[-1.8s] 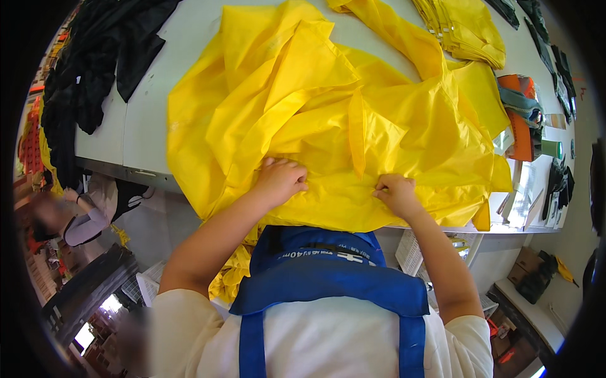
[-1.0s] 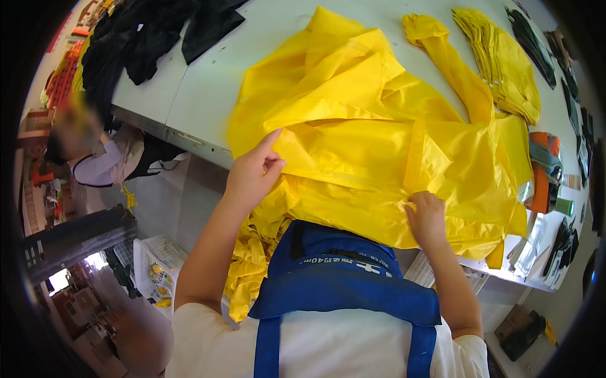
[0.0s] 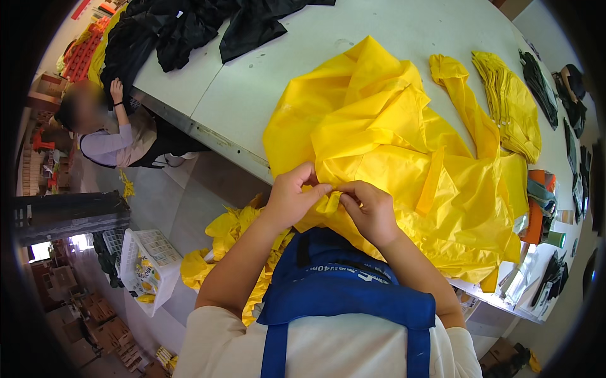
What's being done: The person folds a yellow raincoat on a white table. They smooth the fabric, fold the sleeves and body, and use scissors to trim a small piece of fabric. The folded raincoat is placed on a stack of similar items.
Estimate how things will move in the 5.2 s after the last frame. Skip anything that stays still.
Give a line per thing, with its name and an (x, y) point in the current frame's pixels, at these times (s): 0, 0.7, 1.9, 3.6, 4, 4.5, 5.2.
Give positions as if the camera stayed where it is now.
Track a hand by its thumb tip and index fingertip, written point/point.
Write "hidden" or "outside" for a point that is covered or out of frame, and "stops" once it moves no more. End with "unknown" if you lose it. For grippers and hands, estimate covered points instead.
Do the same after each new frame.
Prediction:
yellow raincoat: (388, 170) (390, 166) (365, 170) (385, 132) (455, 122) outside (401, 121)
left hand: (327, 188)/(325, 181) (310, 205)/(301, 194) (230, 104)/(223, 95) (131, 2)/outside unknown
right hand: (341, 199)/(342, 192) (398, 186)/(400, 172) (525, 244)/(519, 243) unknown

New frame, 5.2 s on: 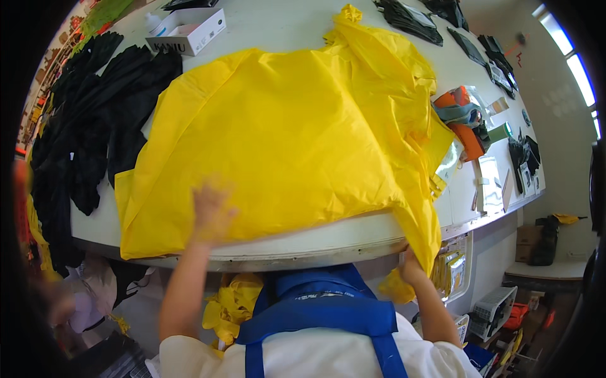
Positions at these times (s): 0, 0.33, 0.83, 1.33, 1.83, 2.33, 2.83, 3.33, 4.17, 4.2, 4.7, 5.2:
yellow raincoat: (289, 146) (308, 141) (325, 146) (328, 153) (324, 167) (354, 156) (327, 149) (296, 150) (291, 126) (286, 126) (266, 131) (258, 97)
left hand: (232, 213)/(228, 187) (271, 231)/(265, 208) (263, 243)/(253, 222) (327, 239)/(328, 212) (378, 241)/(391, 218) (387, 239)/(391, 219) (377, 225)/(374, 220) (272, 167)/(266, 159) (166, 81)/(169, 80) (158, 79)/(160, 78) (64, 189)/(66, 186) (108, 53)/(99, 49)
right hand: (402, 260)/(406, 250) (428, 147)/(435, 145) (442, 140)/(445, 124) (442, 198)/(448, 189) (415, 280)/(410, 275) (425, 220)/(405, 197) (427, 163)/(428, 163) (376, 182)/(373, 163) (395, 43)/(397, 44) (399, 38)/(398, 41) (517, 98)/(511, 96) (493, 66)/(497, 67)

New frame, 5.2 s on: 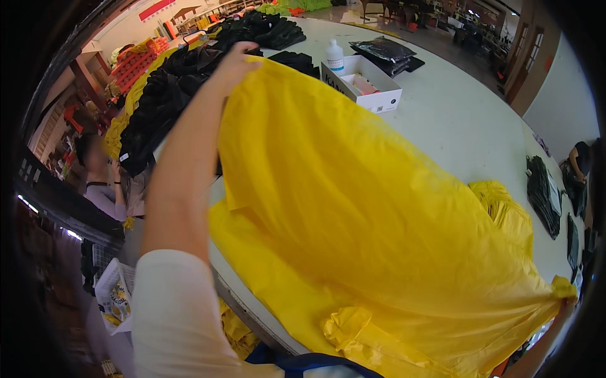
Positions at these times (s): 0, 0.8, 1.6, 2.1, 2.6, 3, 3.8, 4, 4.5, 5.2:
yellow raincoat: (369, 232) (359, 257) (351, 266) (392, 298) (370, 300) (320, 268) (301, 254) (303, 256) (297, 245) (296, 249)
small thread scissors: outside outside outside outside (468, 374) (472, 333) (260, 189) (261, 187) (252, 170) (248, 179)
left hand: (264, 65)/(258, 52) (219, 225)/(205, 208) (206, 232)/(199, 219) (263, 263)/(272, 244) (273, 277)/(271, 255) (234, 206)/(230, 197) (243, 190)/(240, 182) (249, 186)/(248, 183) (246, 182)/(246, 183) (248, 188)/(248, 189)

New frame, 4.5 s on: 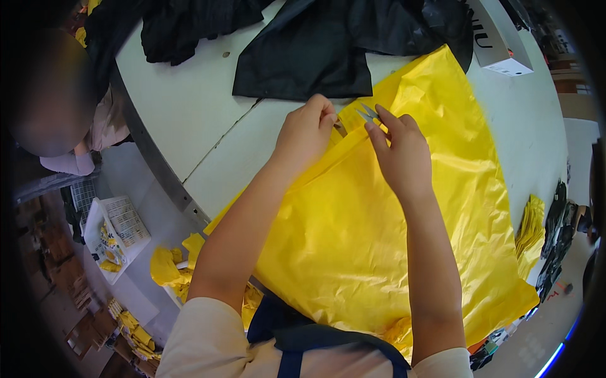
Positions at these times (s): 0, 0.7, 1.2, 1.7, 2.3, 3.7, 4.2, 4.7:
yellow raincoat: (379, 217) (376, 221) (378, 216) (379, 215) (377, 218) (437, 290) (437, 300) (447, 315)
small thread scissors: (371, 115) (360, 132) (361, 131) (363, 130) (360, 130) (433, 377) hidden hidden
left hand: (331, 117)/(328, 119) (336, 133)/(335, 133) (339, 139)/(338, 139) (342, 138)/(340, 138) (338, 135)/(337, 136) outside/(419, 370) outside outside
right hand: (373, 127)/(380, 116) (369, 144)/(372, 128) (369, 143)/(372, 127) (370, 142)/(374, 126) (366, 138)/(370, 125) (418, 369)/(423, 364) (435, 365)/(437, 356) outside

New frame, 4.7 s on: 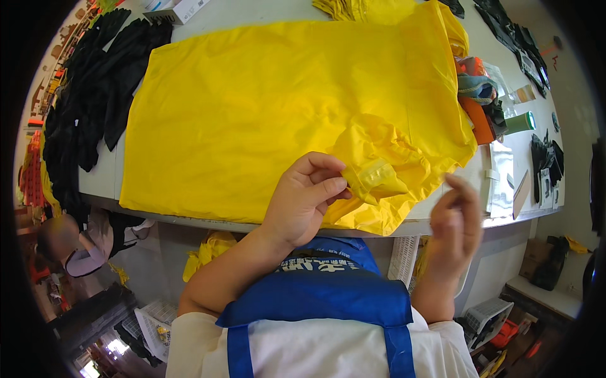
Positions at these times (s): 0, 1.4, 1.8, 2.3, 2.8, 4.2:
yellow raincoat: (298, 118) (301, 118) (292, 122) (292, 121) (286, 125) (290, 133)
left hand: (339, 184)/(338, 162) (328, 192)/(333, 159) (325, 193)/(328, 157) (340, 241)/(365, 236) (254, 196)/(247, 160) (193, 196)/(181, 193)
right hand: (448, 201)/(447, 171) (360, 184)/(367, 162) (426, 217)/(409, 223) (340, 179)/(343, 165) (344, 200)/(347, 174) (422, 179)/(436, 161)

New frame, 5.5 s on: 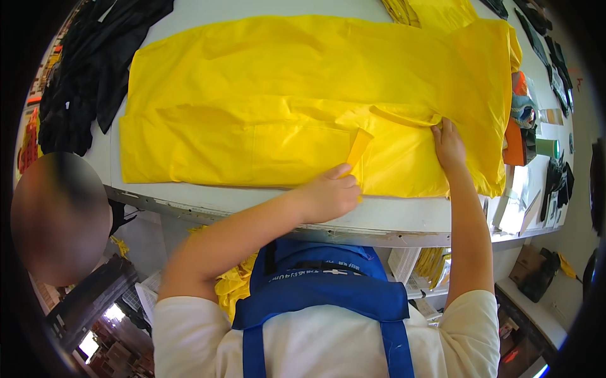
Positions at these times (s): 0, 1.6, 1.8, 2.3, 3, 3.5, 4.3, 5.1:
yellow raincoat: (317, 109) (308, 131) (338, 125) (360, 134) (370, 126) (335, 111) (278, 104) (367, 110)
small thread scissors: (485, 215) (485, 215) (485, 215) (485, 215) (485, 215) (485, 215) (485, 215) (491, 226)
left hand: (344, 205)/(348, 204) (200, 72)/(194, 55) (311, 80)/(318, 47) (408, 25)/outside (438, 63)/(425, 59) (228, 63)/(213, 52) (288, 137)/(291, 111) (381, 163)/(383, 149)
right hand: (436, 126)/(444, 120) (430, 170)/(436, 146) (515, 62)/(522, 77) (444, 129)/(443, 105) (485, 161)/(487, 159) (424, 113)/(423, 87) (351, 136)/(348, 112) (483, 225)/(484, 223)

